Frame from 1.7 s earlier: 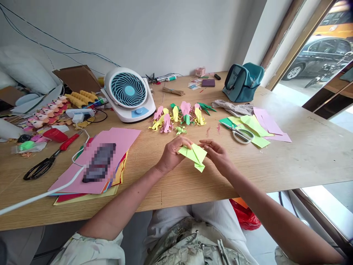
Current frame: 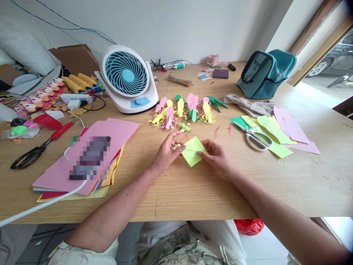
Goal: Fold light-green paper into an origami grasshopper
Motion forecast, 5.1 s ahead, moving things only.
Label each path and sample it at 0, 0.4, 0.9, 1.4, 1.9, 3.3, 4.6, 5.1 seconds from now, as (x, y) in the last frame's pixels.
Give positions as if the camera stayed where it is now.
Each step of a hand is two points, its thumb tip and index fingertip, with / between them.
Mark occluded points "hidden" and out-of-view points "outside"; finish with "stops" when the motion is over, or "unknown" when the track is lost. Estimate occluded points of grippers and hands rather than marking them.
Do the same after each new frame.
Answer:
light-green folded origami paper: (192, 151) (192, 151) (191, 161) (191, 165) (191, 164) (193, 166) (192, 166) (191, 172)
left hand: (188, 146)/(183, 133) (189, 150)/(185, 144) (188, 156)/(189, 154) (189, 156)/(189, 156) (186, 154)/(190, 155) (184, 157)/(192, 158) (190, 167)/(195, 167) (183, 186)/(186, 184)
right hand: (196, 151)/(198, 147) (195, 154)/(197, 150) (196, 161)/(194, 156) (198, 160)/(194, 157) (200, 160)/(198, 159) (205, 159)/(202, 160) (201, 168)/(199, 172) (199, 180)/(201, 184)

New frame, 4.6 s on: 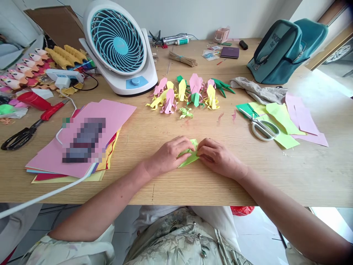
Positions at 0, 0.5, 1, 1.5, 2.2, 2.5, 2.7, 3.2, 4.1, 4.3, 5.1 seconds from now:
left hand: (189, 154)/(195, 154) (181, 173)/(184, 171) (183, 171)/(183, 171) (181, 167)/(183, 170) (173, 169)/(182, 171) (171, 178)/(184, 173) (171, 179)/(183, 171) (172, 178)/(182, 171) (180, 175)/(184, 174) (183, 173)/(192, 169) (182, 176)/(192, 167)
right hand: (201, 155)/(199, 159) (198, 168)/(200, 171) (197, 167)/(198, 170) (196, 163)/(199, 166) (195, 160)/(199, 162) (195, 160)/(199, 161) (195, 159)/(199, 161) (195, 159)/(198, 160) (197, 157)/(195, 158) (197, 157)/(195, 158) (205, 176)/(194, 164)

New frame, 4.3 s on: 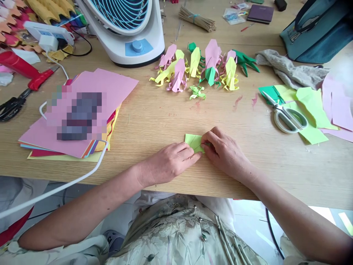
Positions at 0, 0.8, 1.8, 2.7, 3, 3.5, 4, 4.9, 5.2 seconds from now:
light-green folded origami paper: (195, 143) (198, 142) (198, 141) (199, 142) (198, 143) (201, 148) (198, 154) (205, 154) (206, 156)
left hand: (189, 162)/(200, 157) (187, 164)/(200, 156) (196, 182)/(199, 152) (193, 189)/(198, 153) (196, 197)/(194, 155) (188, 191)/(195, 158) (190, 156)/(192, 136) (195, 146)/(197, 146) (191, 145)/(199, 146)
right hand: (206, 145)/(204, 146) (213, 167)/(202, 152) (206, 168)/(198, 149) (204, 175)/(198, 153) (202, 178)/(201, 151) (209, 150)/(206, 135) (206, 156)/(208, 153) (210, 149)/(209, 147) (215, 149)/(211, 148)

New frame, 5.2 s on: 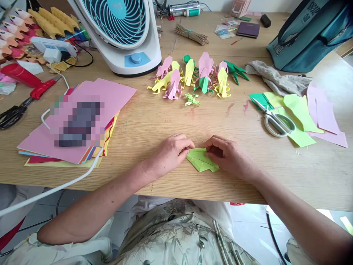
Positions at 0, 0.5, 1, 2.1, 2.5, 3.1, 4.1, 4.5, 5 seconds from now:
light-green folded origami paper: (201, 160) (202, 161) (204, 162) (206, 162) (205, 165) (200, 163) (199, 162) (199, 162) (211, 156)
left hand: (186, 149)/(194, 151) (185, 151)/(189, 155) (188, 156)/(187, 160) (190, 162)/(196, 154) (193, 163)/(198, 157) (190, 163)/(193, 157) (185, 161)/(192, 154) (192, 153)/(192, 157) (199, 151)/(195, 154)
right hand: (209, 153)/(206, 152) (210, 153)/(206, 156) (211, 156)/(206, 159) (222, 160)/(210, 157) (217, 167)/(203, 160) (206, 169)/(204, 158) (203, 169)/(205, 153) (205, 169)/(206, 153) (217, 154)/(218, 141)

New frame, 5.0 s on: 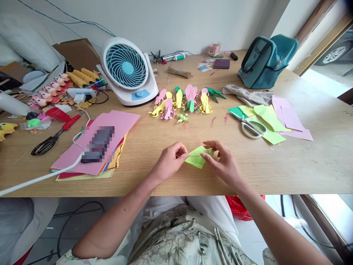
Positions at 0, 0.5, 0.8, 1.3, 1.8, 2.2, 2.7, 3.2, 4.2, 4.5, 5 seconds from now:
light-green folded origami paper: (198, 157) (190, 141) (185, 126) (183, 127) (182, 128) (181, 127) (181, 127) (184, 125) (182, 129) (183, 128) (182, 132)
left hand: (189, 154)/(186, 157) (191, 136)/(182, 141) (183, 125)/(177, 133) (182, 127)/(176, 135) (181, 129)/(175, 137) (179, 128)/(174, 136) (179, 127)/(174, 135) (188, 136)/(181, 140) (177, 126)/(173, 135) (183, 130)/(179, 132) (185, 132)/(186, 136)
right hand: (202, 155)/(203, 145) (191, 132)/(190, 118) (181, 135)/(181, 139) (178, 138)/(182, 144) (178, 142)/(184, 146) (178, 142)/(186, 146) (180, 140)/(185, 146) (180, 140)/(187, 146) (179, 143)/(187, 148) (179, 143)/(187, 147) (187, 134)/(188, 136)

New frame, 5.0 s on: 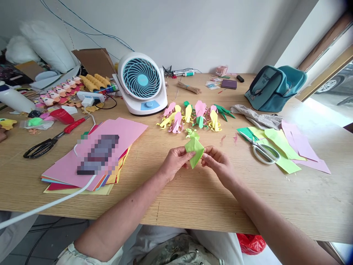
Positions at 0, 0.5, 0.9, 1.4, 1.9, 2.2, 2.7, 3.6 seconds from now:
light-green folded origami paper: (194, 151) (197, 152) (199, 153) (204, 152) (204, 152) (204, 153) (207, 151) (208, 152)
left hand: (199, 152)/(197, 155) (204, 163)/(200, 161) (206, 165)/(198, 166) (209, 167)/(202, 171) (209, 167)/(204, 168) (207, 165)/(201, 171) (207, 164)/(202, 172) (208, 167)/(200, 172)
right hand: (201, 155)/(200, 156) (200, 154)/(204, 159) (196, 158)/(198, 155) (201, 152)/(202, 155) (202, 152)/(202, 155) (200, 153)/(200, 158) (206, 149)/(205, 153) (206, 149)/(205, 152)

